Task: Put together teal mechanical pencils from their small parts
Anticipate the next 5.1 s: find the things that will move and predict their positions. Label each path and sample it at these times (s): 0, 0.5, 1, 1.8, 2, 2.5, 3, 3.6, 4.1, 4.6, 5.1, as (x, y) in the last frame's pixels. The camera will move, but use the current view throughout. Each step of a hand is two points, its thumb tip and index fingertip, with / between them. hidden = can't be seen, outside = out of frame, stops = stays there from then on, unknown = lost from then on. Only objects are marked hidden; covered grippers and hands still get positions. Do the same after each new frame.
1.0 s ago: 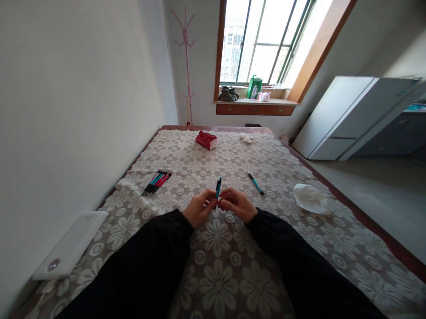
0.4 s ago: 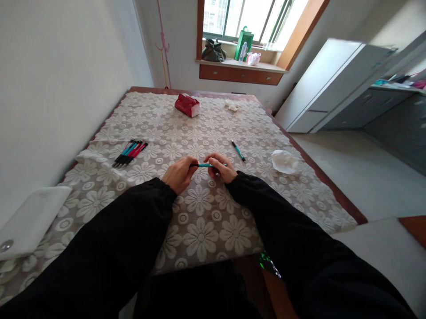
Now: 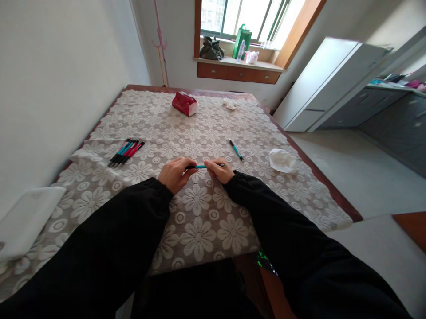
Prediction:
right hand: (203, 160)/(215, 175) (207, 160)/(218, 173) (209, 158)/(220, 172) (206, 158)/(215, 172) (203, 160)/(206, 167) (206, 164)/(201, 163) (209, 168)/(202, 168) (202, 172)/(201, 171) stops

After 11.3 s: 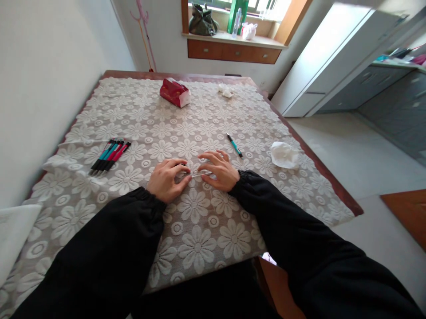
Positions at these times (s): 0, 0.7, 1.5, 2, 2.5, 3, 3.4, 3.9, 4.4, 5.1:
left hand: (190, 175)/(191, 172) (192, 177)/(194, 170) (192, 176)/(193, 177) (188, 170)/(191, 168) (190, 171)/(189, 171) (181, 168)/(184, 159) (182, 166)/(183, 164) (189, 172)/(189, 172) stops
right hand: (203, 175)/(199, 172) (203, 176)/(202, 174) (206, 169)/(207, 170) (206, 167)/(206, 168) (213, 160)/(213, 160) (210, 166)/(209, 165) (209, 173)/(210, 173) (217, 168)/(218, 169) (211, 173)/(212, 172) (211, 170)/(211, 170)

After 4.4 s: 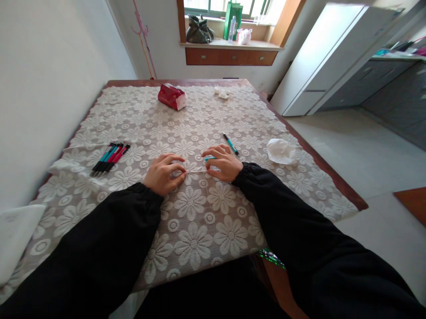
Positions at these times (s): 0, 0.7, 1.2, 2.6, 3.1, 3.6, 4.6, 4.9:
black pencil grip tip: hidden hidden hidden (179, 169) (183, 172) (181, 171) (186, 177) (185, 175)
left hand: (185, 173)/(185, 174) (184, 171)/(185, 171) (184, 172)/(185, 172) (184, 171)/(187, 170) (188, 174)/(190, 173) (186, 173)/(188, 171) (191, 179)/(194, 177) (190, 177)/(192, 175)
right hand: (207, 172)/(208, 171) (206, 169)/(206, 169) (207, 170)/(206, 171) (207, 169)/(207, 170) (205, 171)/(205, 172) (205, 170)/(205, 171) (196, 180)/(197, 177) (199, 175)/(204, 174)

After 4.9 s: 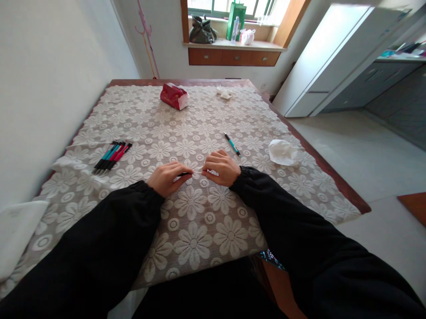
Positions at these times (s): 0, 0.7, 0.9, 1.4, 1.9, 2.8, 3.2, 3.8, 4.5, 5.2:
teal pencil barrel: (210, 158) (210, 158) (210, 158) (210, 158) (210, 158) (213, 159) (206, 166) (209, 164) (215, 157) (218, 155)
thin white inner tube: (198, 174) (195, 177) (195, 168) (197, 168) (200, 169) (201, 167) (199, 169) (197, 167) (195, 165) (198, 164)
left hand: (191, 176)/(193, 174) (192, 175)/(194, 176) (185, 171)/(188, 172) (185, 174)/(196, 169) (184, 176)/(200, 168) (181, 176)/(198, 169) (182, 176)/(197, 169) (187, 172)/(193, 169) (183, 170)/(193, 167) (183, 171)/(194, 164)
right hand: (200, 174)/(205, 173) (195, 178)/(198, 175) (206, 165)/(200, 164) (202, 169)/(202, 169) (200, 171)/(201, 171) (211, 160)/(210, 160) (206, 168)/(205, 167) (207, 166)/(203, 165) (215, 153)/(223, 131) (216, 154)/(215, 150)

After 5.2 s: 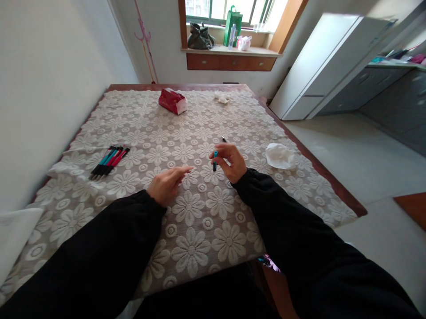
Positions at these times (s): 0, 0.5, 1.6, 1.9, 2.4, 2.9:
teal pencil barrel: (215, 160) (208, 169) (196, 176) stops
left hand: (181, 176)/(192, 169) (181, 180)/(197, 171) (190, 181)/(194, 174) (189, 181)/(190, 178) (186, 180)/(192, 174) (188, 181)/(193, 175)
right hand: (214, 159)/(212, 155) (205, 172)/(199, 167) (199, 179)/(192, 179) (201, 178)/(194, 178) (202, 176)/(197, 176) (201, 177)/(197, 177)

